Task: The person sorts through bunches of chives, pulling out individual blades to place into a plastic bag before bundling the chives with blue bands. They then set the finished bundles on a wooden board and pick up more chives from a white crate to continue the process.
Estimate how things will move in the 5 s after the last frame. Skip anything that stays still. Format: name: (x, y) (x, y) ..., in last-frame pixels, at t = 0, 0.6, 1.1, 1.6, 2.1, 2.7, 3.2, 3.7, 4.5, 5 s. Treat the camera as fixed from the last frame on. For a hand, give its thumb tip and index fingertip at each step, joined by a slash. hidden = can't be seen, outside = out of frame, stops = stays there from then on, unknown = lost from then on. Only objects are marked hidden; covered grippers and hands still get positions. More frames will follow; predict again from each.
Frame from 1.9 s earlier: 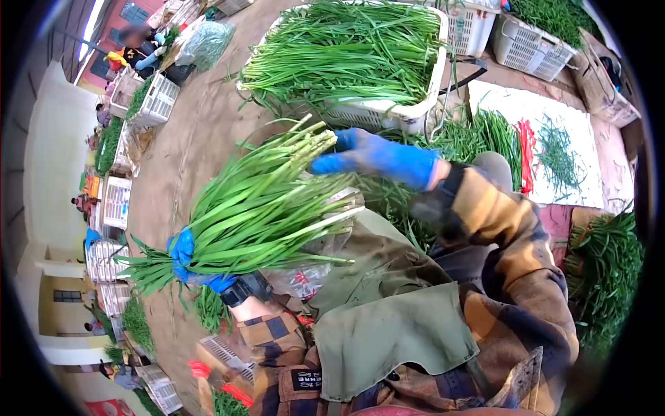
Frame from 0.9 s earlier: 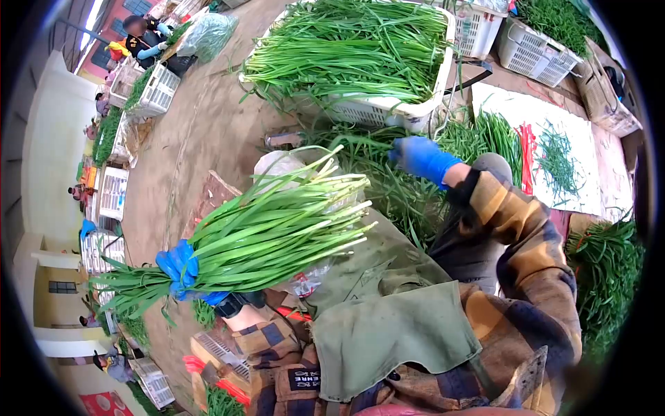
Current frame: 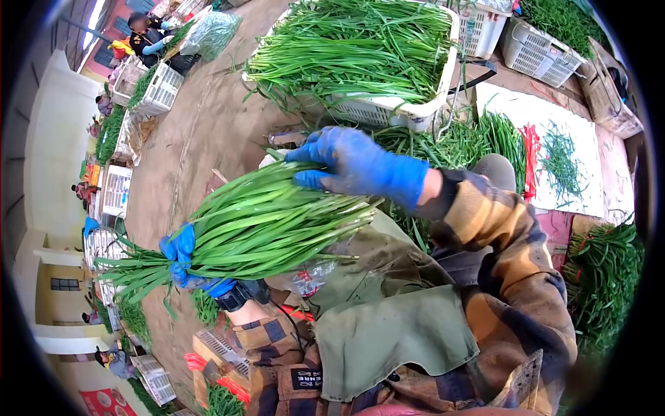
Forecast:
bunch of green chives: (255, 227) (254, 227) (251, 218) (253, 205) (254, 207) (256, 198) (256, 207) (246, 218) (247, 225) (249, 225)
left hand: (177, 257)/(176, 255) (179, 263)/(180, 254) (181, 246)/(186, 232) (184, 241)/(188, 228) (200, 239)/(206, 223) (187, 240)/(193, 225) (189, 242)/(191, 234) (179, 255)/(183, 253) (179, 268)/(180, 268) (178, 270)/(182, 270)
right hand: (305, 174)/(298, 160) (416, 144)/(413, 137) (383, 135)/(389, 137) (337, 160)/(322, 167) (357, 125)/(372, 136) (314, 177)/(301, 158) (311, 201)/(302, 201) (399, 153)/(396, 127) (304, 192)/(295, 187) (350, 166)/(343, 148)

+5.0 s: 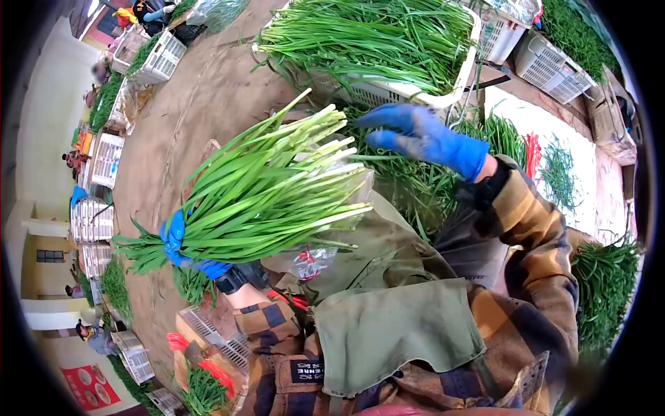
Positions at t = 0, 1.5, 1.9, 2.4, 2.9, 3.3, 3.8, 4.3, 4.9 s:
bunch of green chives: (251, 200) (309, 132) (275, 167) (247, 189) (251, 192) (243, 183) (243, 183) (242, 189) (244, 194)
left hand: (169, 244)/(173, 244) (224, 111)/(241, 90) (173, 145)/(185, 129) (158, 177)/(165, 162) (166, 189)/(176, 183) (158, 199)/(165, 185) (164, 203)/(167, 192) (171, 211)/(173, 205) (172, 220)/(173, 215)
right hand: (374, 145)/(365, 127) (360, 139)/(318, 95) (415, 115)/(380, 87) (348, 163)/(336, 146) (370, 114)/(361, 107) (382, 170)/(380, 165) (328, 170)/(318, 173) (344, 151)/(340, 159) (352, 168)/(340, 149)

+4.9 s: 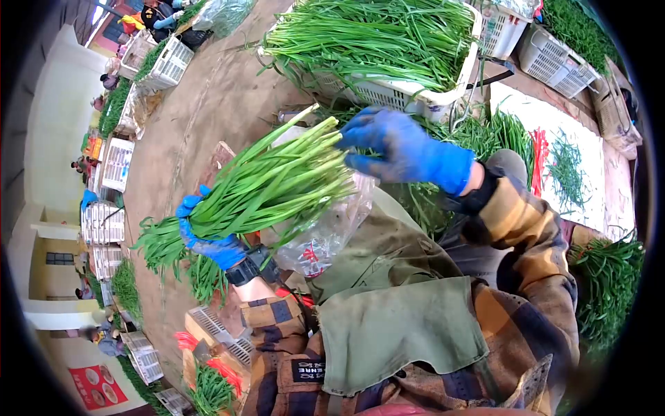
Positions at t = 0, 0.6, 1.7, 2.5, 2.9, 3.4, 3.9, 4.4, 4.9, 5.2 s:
bunch of green chives: (251, 192) (250, 199) (259, 225) (255, 226) (251, 222) (232, 225) (213, 225) (219, 228) (245, 200) (255, 188)
left hand: (181, 218)/(182, 212) (185, 216)/(184, 199) (196, 265)/(193, 265) (187, 265)/(185, 262) (196, 250)/(190, 247) (196, 240)/(188, 239) (214, 223)/(195, 188) (214, 222)/(200, 203) (192, 206)/(189, 191) (198, 213)/(202, 199)
right hand: (352, 163)/(341, 145) (329, 187)/(323, 161) (362, 134)/(362, 134) (419, 146)/(426, 141) (341, 170)/(335, 168) (402, 131)/(395, 121) (260, 191)/(240, 182) (247, 196)/(242, 192) (252, 105)/(246, 120) (388, 166)/(377, 151)

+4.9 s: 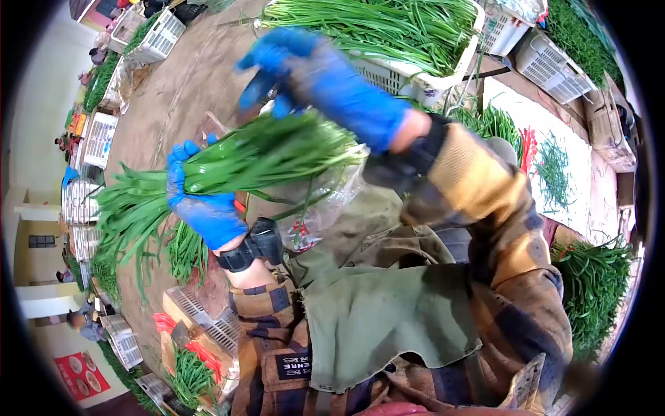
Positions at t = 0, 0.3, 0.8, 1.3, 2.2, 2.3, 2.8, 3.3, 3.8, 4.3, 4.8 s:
bunch of green chives: (234, 164) (243, 157) (239, 158) (249, 150) (248, 155) (250, 153) (257, 149) (254, 150) (254, 156) (254, 160) (240, 151)
left hand: (176, 169)/(174, 153) (181, 181)/(186, 167) (211, 179)/(204, 167) (205, 180)/(211, 165) (205, 184)/(209, 170) (204, 187)/(210, 173) (203, 182)/(212, 166) (200, 188)/(207, 171) (197, 192)/(201, 173) (197, 192)/(199, 179) (188, 197)/(189, 183)
right hand: (259, 54)/(249, 70) (388, 138)/(378, 123) (309, 104)/(297, 100) (361, 142)/(359, 127) (375, 98)/(368, 104) (417, 81)/(411, 87) (340, 124)/(340, 120) (364, 152)/(356, 140) (335, 175)/(333, 163) (351, 138)/(352, 129) (367, 120)/(344, 132)

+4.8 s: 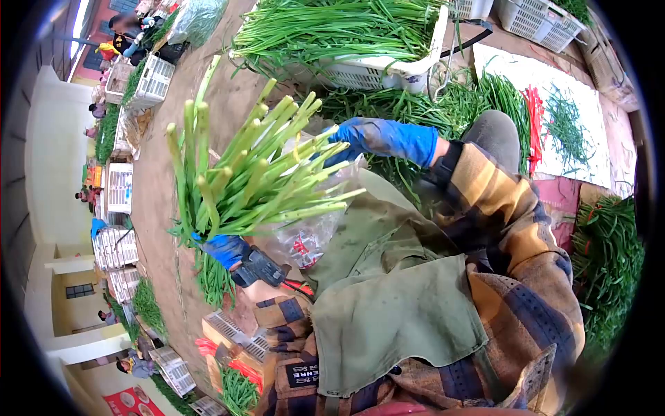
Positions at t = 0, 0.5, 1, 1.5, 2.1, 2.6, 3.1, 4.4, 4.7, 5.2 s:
bunch of green chives: (239, 182) (237, 184) (244, 177) (253, 202) (255, 208) (251, 206) (250, 221) (187, 181) (109, 115) (385, 120)
left hand: (201, 233)/(199, 221) (200, 229)/(200, 219) (196, 229)/(198, 223) (195, 229)/(199, 227) (188, 238)/(194, 240) (186, 234)/(190, 240) (181, 244)/(184, 252) (121, 209)/(128, 213) (203, 64)/(213, 44) (426, 169)/(458, 151)
right hand: (331, 135)/(316, 149) (346, 156)/(323, 132) (323, 187)/(315, 175) (372, 135)/(375, 133) (345, 154)/(342, 157) (312, 181)/(308, 180) (380, 125)/(383, 113) (365, 154)/(371, 167) (307, 59)/(256, 128) (378, 92)/(354, 127)

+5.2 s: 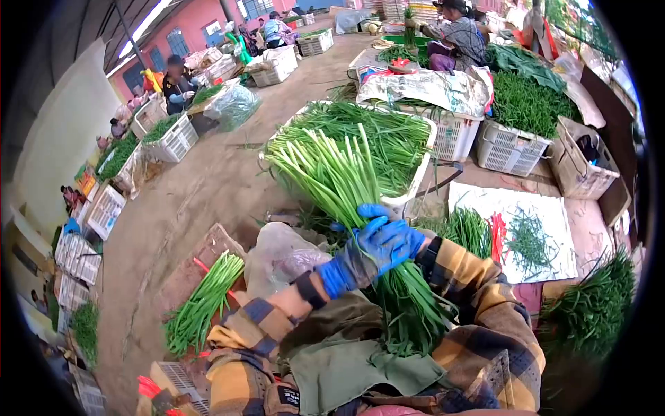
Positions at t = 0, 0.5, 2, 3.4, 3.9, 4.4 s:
bunch of green chives: (369, 224) (339, 257) (321, 286) (223, 288) (133, 279) (148, 288)
left hand: (388, 256)/(407, 243) (269, 255)/(287, 229) (297, 262)/(294, 243) (184, 265)/(187, 245) (133, 256)/(125, 244) (147, 273)/(137, 255)
right hand: (368, 208)/(352, 224) (359, 279)/(340, 261) (258, 252)/(256, 207) (286, 255)/(280, 236) (277, 268)/(270, 258) (293, 256)/(288, 247)

